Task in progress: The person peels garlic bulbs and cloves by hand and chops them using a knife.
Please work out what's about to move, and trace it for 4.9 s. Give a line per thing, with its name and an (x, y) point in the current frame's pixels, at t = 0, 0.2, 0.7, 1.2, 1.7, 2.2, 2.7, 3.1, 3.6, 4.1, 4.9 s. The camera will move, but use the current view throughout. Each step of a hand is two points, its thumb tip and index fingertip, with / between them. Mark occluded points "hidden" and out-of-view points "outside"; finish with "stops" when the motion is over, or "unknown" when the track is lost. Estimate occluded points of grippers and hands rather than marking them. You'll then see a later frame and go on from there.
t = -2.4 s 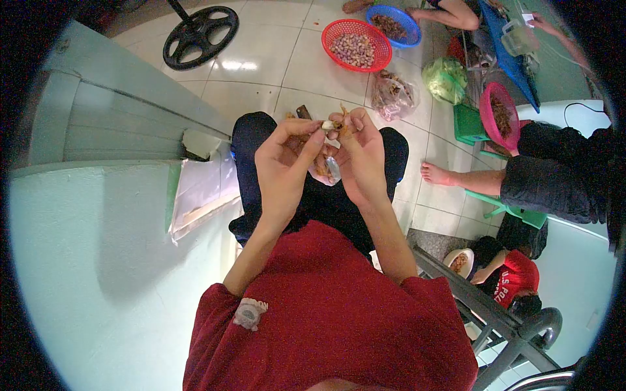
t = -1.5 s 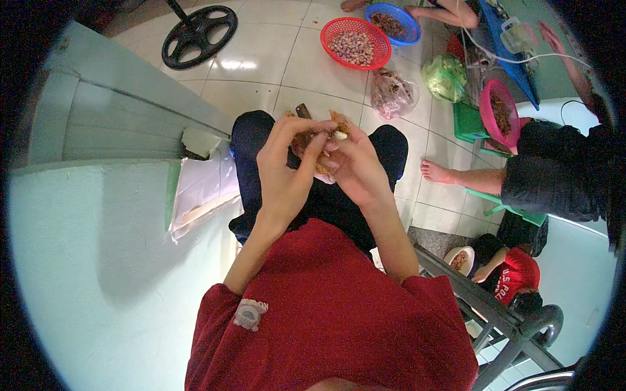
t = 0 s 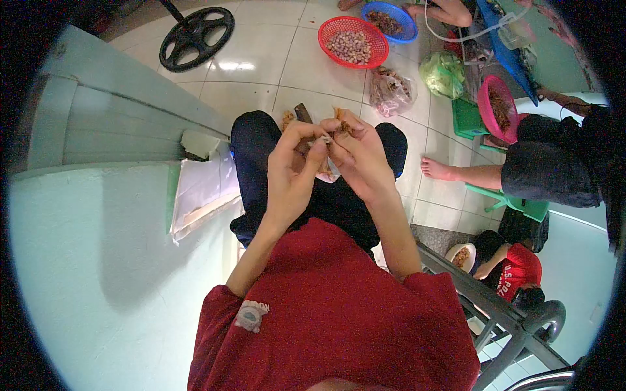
garlic clove: (327, 140) (327, 141) (304, 136) (307, 132) (337, 115) hidden hidden hidden hidden hidden hidden
garlic clove: hidden hidden hidden hidden hidden hidden (296, 138) (305, 140) (311, 144) (325, 148) (323, 136)
left hand: (325, 145)/(326, 137) (326, 146)/(325, 138) (299, 142)/(294, 132) (303, 136)/(299, 130) (296, 147)/(295, 138) (264, 138)/(269, 124) (288, 145)/(286, 120) (301, 153)/(298, 129) (303, 148)/(302, 133) (315, 150)/(313, 132) (311, 136)/(284, 121)
right hand: (333, 125)/(347, 129) (335, 126)/(342, 125) (317, 127)/(316, 129) (317, 137)/(315, 126) (337, 109)/(339, 107) (361, 70)/(353, 69) (303, 153)/(314, 133) (311, 142)/(321, 130) (318, 142)/(322, 133) (334, 137)/(342, 133) (315, 146)/(341, 121)

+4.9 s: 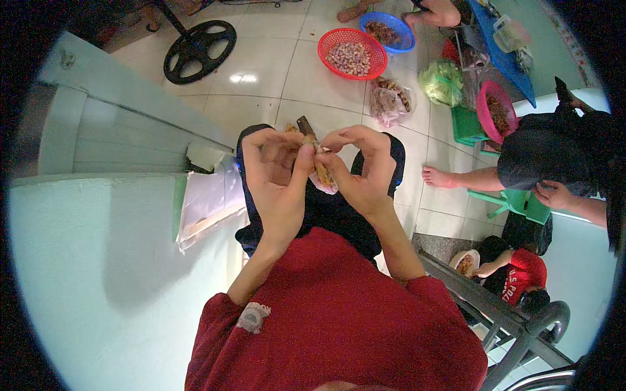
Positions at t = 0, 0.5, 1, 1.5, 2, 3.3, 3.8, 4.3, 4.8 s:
garlic clove: (322, 150) (335, 150) hidden hidden hidden hidden hidden hidden hidden
left hand: (311, 150)/(285, 136) (308, 147)/(286, 135) (312, 137)/(309, 128) (311, 154)/(307, 134) (263, 151)/(256, 145) (266, 154)/(265, 155) (279, 148)/(276, 148) (269, 152)/(267, 151) (272, 149)/(271, 150)
right hand: (315, 159)/(339, 135) (334, 157)/(357, 125) (397, 168)/(403, 161) (381, 108)/(381, 102) (378, 89)/(381, 80) (403, 182)/(410, 175) (379, 200)/(378, 199) (384, 205)/(374, 209) (385, 204)/(380, 205)

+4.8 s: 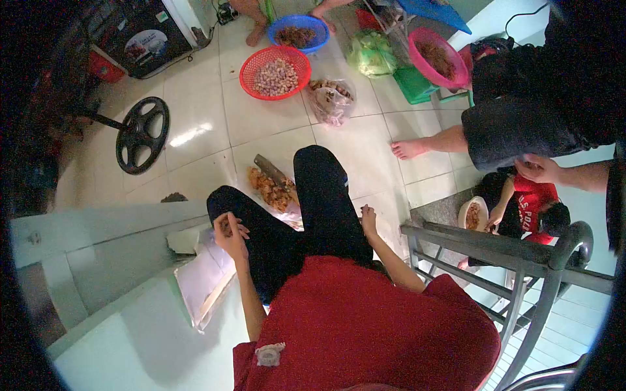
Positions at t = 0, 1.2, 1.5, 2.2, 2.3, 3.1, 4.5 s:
clear plastic bag of garlic bulbs: (332, 101) (336, 113) (342, 145) (340, 154) stops
left hand: (231, 215)/(232, 215) (243, 200)/(243, 206) (249, 194)/(249, 200) (245, 197)/(246, 203) (244, 198)/(245, 204) (243, 198)/(244, 205) (240, 203)/(244, 210)
right hand: (364, 203)/(362, 206) (342, 155)/(342, 145) (345, 188)/(342, 184) (350, 152)/(353, 145) (347, 157)/(347, 151) (353, 157)/(354, 150) (356, 152)/(356, 150)

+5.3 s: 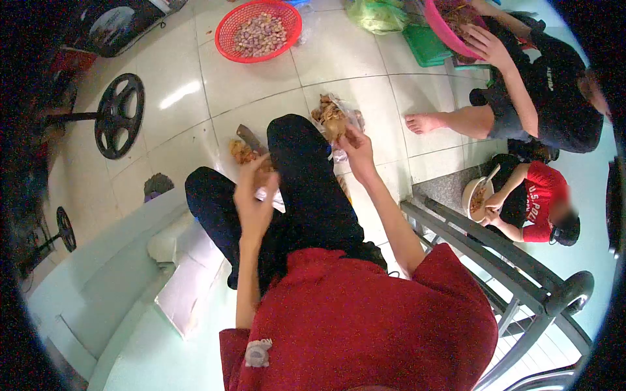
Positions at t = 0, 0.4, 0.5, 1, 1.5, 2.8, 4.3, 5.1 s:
clear plastic bag of garlic bulbs: (336, 117) (336, 117) (336, 117) (334, 126) (337, 130) (325, 48) stops
whole garlic bulb: (335, 128) (286, 162) (225, 181) (189, 214) (191, 205) (193, 213) (200, 207) (197, 206)
left hand: (275, 177)/(266, 157) (281, 169)/(277, 152) (226, 185)/(219, 173) (184, 223)/(185, 211) (187, 213)/(189, 201) (189, 218)/(188, 206) (193, 213)/(194, 203) (193, 214)/(194, 198)
right hand: (338, 135)/(340, 122) (309, 165)/(307, 139) (327, 125)/(326, 114) (329, 107)/(333, 108) (342, 136)/(348, 124) (348, 160)/(349, 155) (374, 189)/(382, 194) (371, 201)/(380, 196)

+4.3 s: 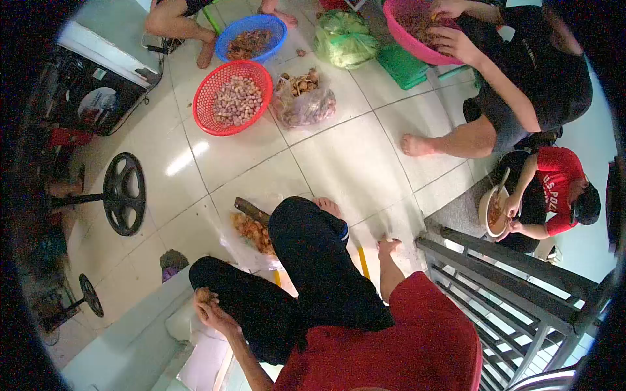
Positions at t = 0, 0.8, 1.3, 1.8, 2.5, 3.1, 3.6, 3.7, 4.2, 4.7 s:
knife with wooden handle: (253, 211) (253, 211) (253, 211) (253, 211) (253, 211) (253, 211) (258, 223) (257, 222) (270, 242) (301, 248)
whole garlic bulb: (203, 295) (199, 296) (204, 297) (204, 299) (202, 317) (206, 309) stops
left hand: (197, 302)/(198, 291) (196, 305)/(196, 289) (198, 306)/(198, 294) (199, 306)/(197, 295) (199, 322)/(194, 312) (200, 314)/(200, 303) stops
right hand: (384, 234)/(393, 236) (381, 248)/(389, 242) (305, 211)/(307, 204) (305, 209)/(310, 198) (244, 196)/(249, 188) (283, 239)/(284, 234) (280, 243)/(276, 231) (279, 243)/(277, 230) (274, 250)/(287, 246) (313, 243)/(318, 233)

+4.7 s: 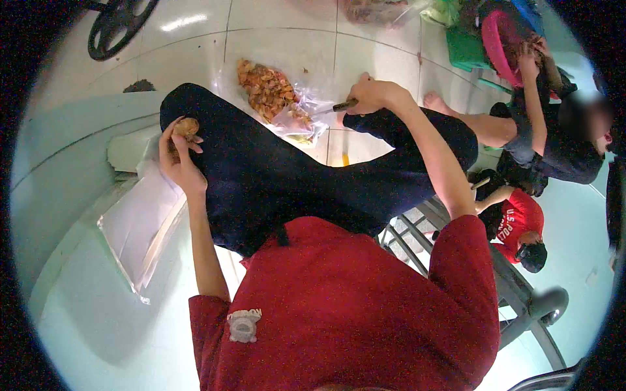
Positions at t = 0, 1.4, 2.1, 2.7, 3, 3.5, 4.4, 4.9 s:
knife with wooden handle: (339, 108) hidden hidden (316, 89) (331, 104) (322, 85) (320, 77) (331, 75)
whole garlic bulb: (187, 127) (182, 126) (180, 129) (189, 122) (190, 120) (190, 120) (196, 123) (173, 193)
left hand: (177, 132)/(180, 120) (175, 129)/(183, 126) (179, 131)/(180, 120) (178, 126)/(182, 114) (178, 125)/(183, 114) (178, 125)/(183, 114) (192, 126)/(191, 118) (150, 206)/(181, 184)
right hand: (351, 110)/(356, 105) (315, 101)/(314, 95) (315, 99)/(317, 94) (330, 97)/(332, 91) (336, 103)/(341, 97) (332, 90)/(333, 83) (326, 88)/(329, 84) (363, 99)/(360, 104)

